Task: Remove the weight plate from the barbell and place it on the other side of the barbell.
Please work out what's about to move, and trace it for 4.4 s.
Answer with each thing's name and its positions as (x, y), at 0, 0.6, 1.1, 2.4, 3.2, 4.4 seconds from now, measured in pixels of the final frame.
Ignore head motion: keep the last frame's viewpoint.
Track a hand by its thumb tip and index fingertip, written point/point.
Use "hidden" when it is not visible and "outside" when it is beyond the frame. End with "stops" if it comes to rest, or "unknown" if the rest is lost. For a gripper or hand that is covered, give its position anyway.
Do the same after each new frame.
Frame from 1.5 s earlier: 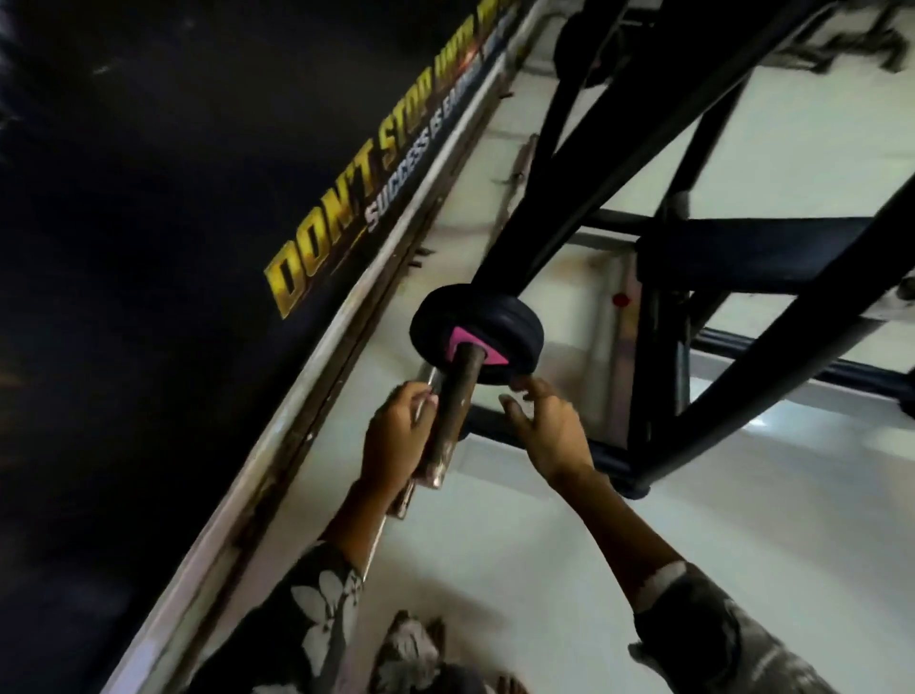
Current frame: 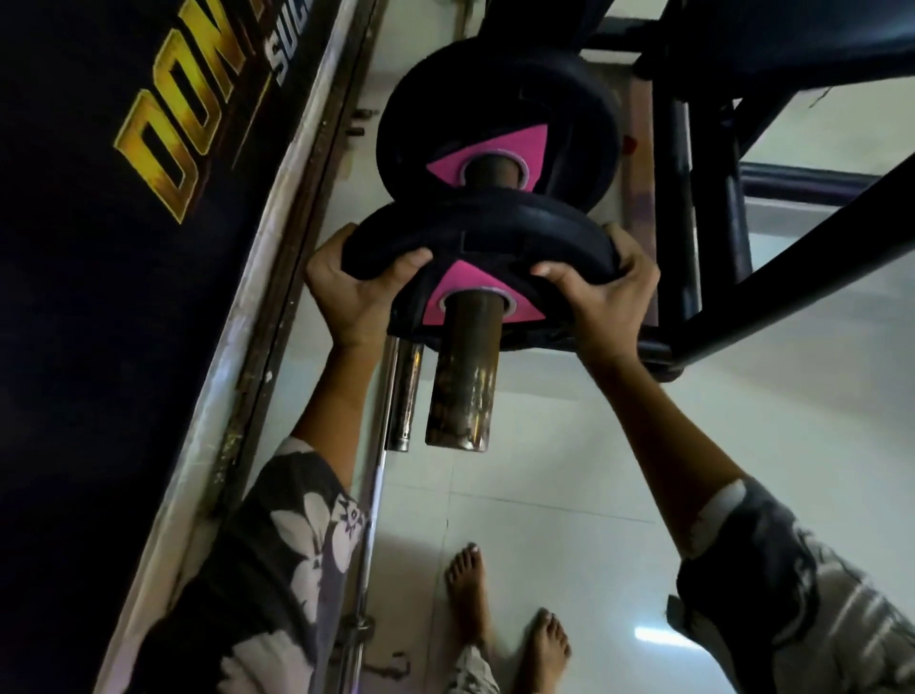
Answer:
black weight plate with pink triangle: (479, 279) (458, 400) outside hidden hidden hidden
left hand: (422, 237)/(402, 227) (388, 374)/(356, 339) outside unknown
right hand: (532, 254)/(560, 248) (517, 398)/(554, 392) outside unknown

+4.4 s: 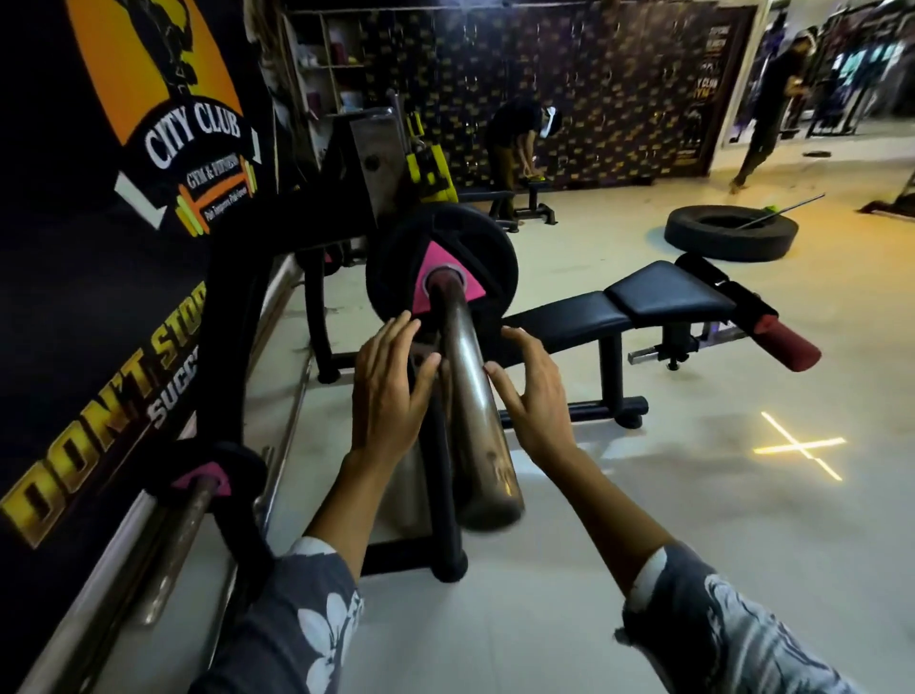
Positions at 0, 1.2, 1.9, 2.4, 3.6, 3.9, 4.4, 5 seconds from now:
black weight plate with pink triangle: (207, 477) (207, 477) (210, 468) (201, 499) outside (482, 530) (472, 453) (460, 377)
left hand: (433, 356)/(417, 325) outside/(38, 679) (175, 472)/(163, 458) (166, 486)/(158, 494) outside (424, 548)/(362, 573) (428, 418)/(387, 462) (408, 342)/(378, 357)
right hand: (486, 361)/(500, 331) (118, 675)/(152, 624) (214, 462)/(240, 444) (204, 495)/(223, 486) outside/(484, 681) (556, 524)/(584, 475) (530, 410)/(544, 398) (522, 332)/(546, 350)

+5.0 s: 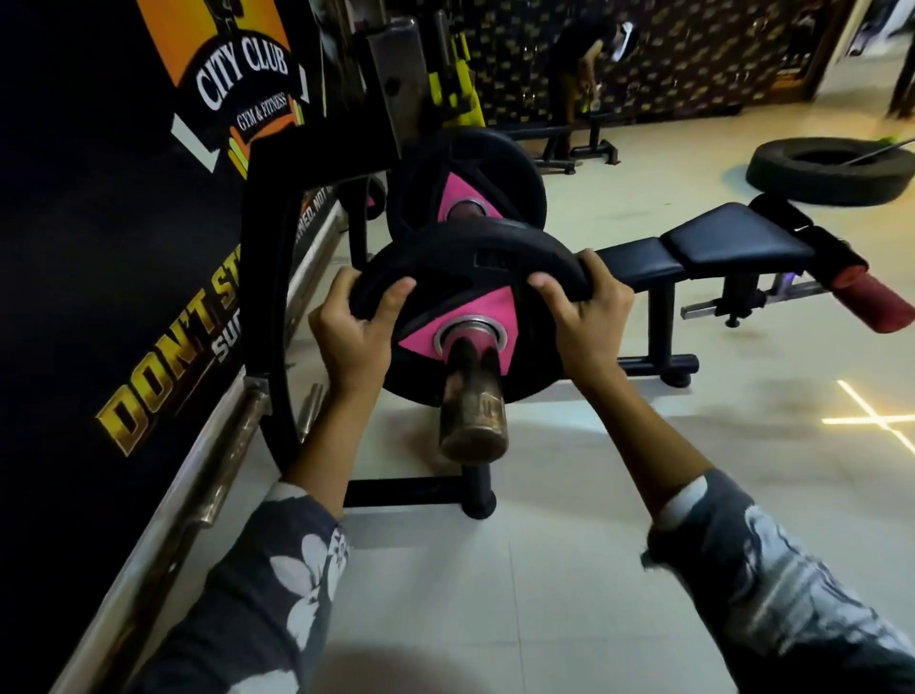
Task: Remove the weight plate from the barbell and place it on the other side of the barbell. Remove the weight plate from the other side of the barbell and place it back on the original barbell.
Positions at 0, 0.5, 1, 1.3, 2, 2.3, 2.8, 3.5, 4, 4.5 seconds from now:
black weight plate with pink triangle: (472, 316) (474, 233) (477, 224) (477, 220) (471, 223) (471, 223) (471, 223) hidden hidden hidden
left hand: (405, 273)/(384, 291) (423, 180)/(404, 196) (425, 170)/(402, 166) (417, 196)/(391, 174) (439, 527)/(389, 441) outside/(540, 667) outside outside outside outside
right hand: (528, 266)/(557, 288) (513, 178)/(531, 191) (511, 170)/(529, 163) (510, 187)/(536, 168) (506, 526)/(540, 438) outside outside outside outside outside

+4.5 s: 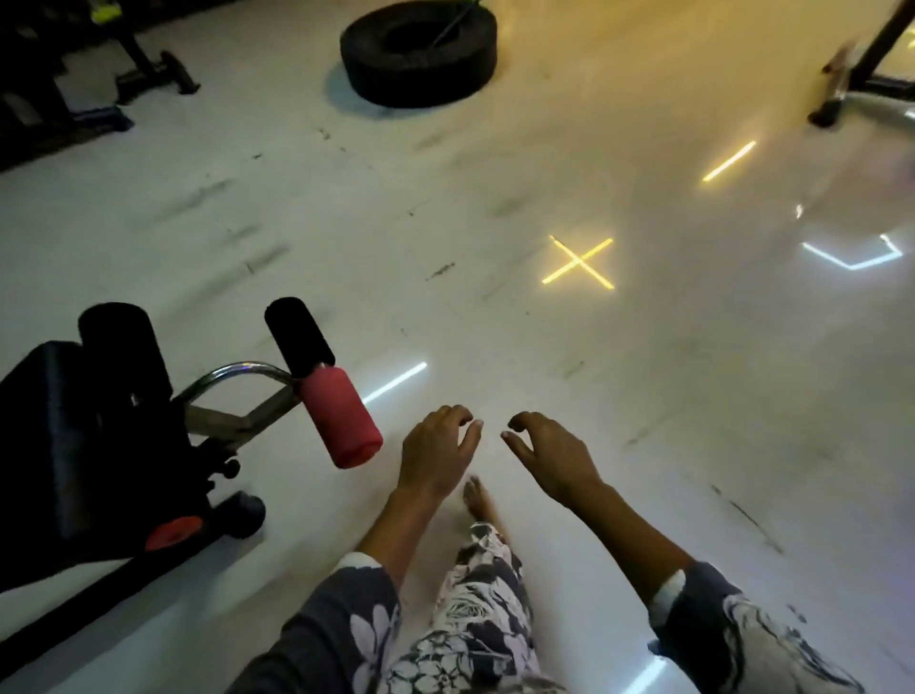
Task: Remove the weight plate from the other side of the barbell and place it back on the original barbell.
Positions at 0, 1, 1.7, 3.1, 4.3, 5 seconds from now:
left hand: (480, 423)/(472, 419) (265, 104)/(262, 114) (41, 79)/(46, 90) outside outside outside
right hand: (503, 430)/(510, 423) (273, 104)/(276, 110) (52, 69)/(57, 78) outside outside outside

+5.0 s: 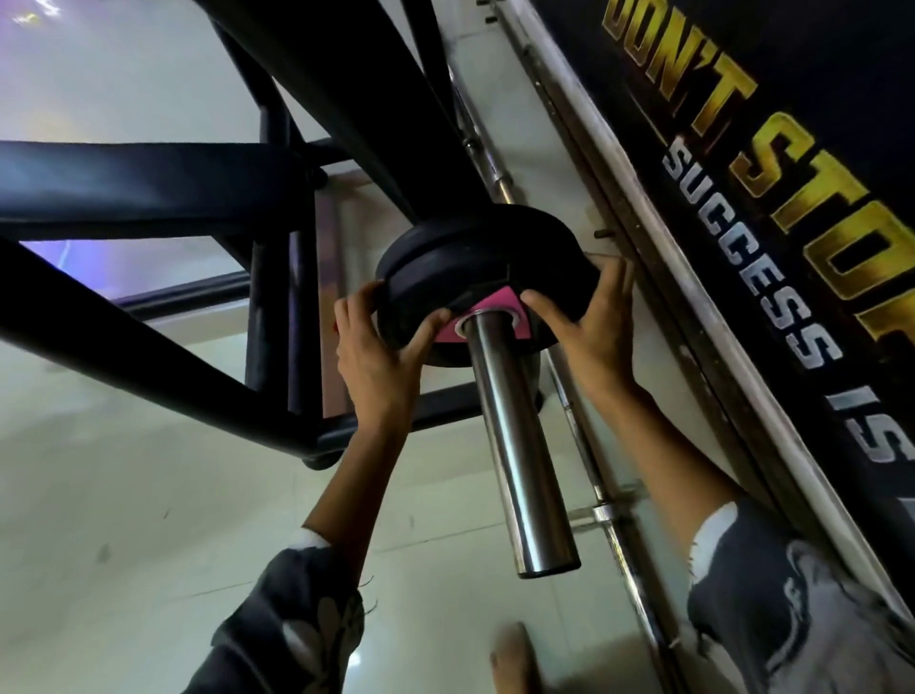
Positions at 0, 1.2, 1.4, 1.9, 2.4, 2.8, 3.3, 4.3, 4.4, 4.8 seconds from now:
black weight plate with pink triangle: (489, 298) outside hidden hidden hidden hidden hidden hidden hidden hidden

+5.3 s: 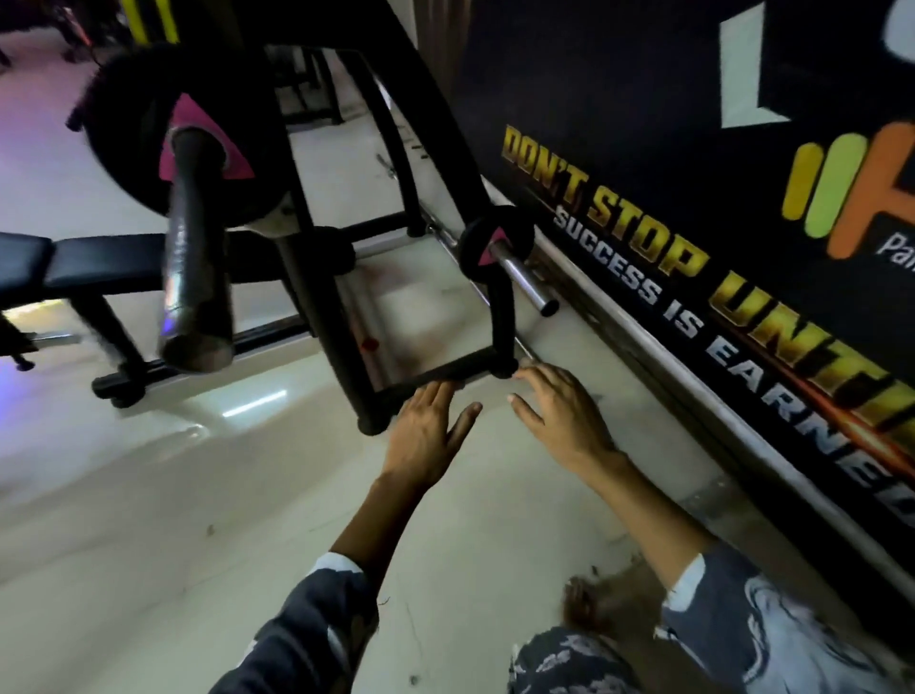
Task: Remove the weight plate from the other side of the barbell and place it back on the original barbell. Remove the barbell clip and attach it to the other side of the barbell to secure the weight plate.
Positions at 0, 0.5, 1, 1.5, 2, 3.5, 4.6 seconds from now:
black weight plate with pink triangle: (495, 245) (495, 245) (496, 243) (516, 263) (591, 342) (170, 308) (191, 146)
left hand: (476, 406)/(457, 391) (520, 281)/(508, 285) (486, 236)/(474, 235) (506, 259)/(490, 261) (577, 326)/(555, 321) (92, 290)/(71, 293) (128, 113)/(108, 106)
right hand: (510, 396)/(517, 374) (557, 268)/(559, 267) (514, 233)/(519, 229) (535, 252)/(539, 245) (616, 309)/(626, 317) (196, 229)/(259, 253) (205, 80)/(241, 83)

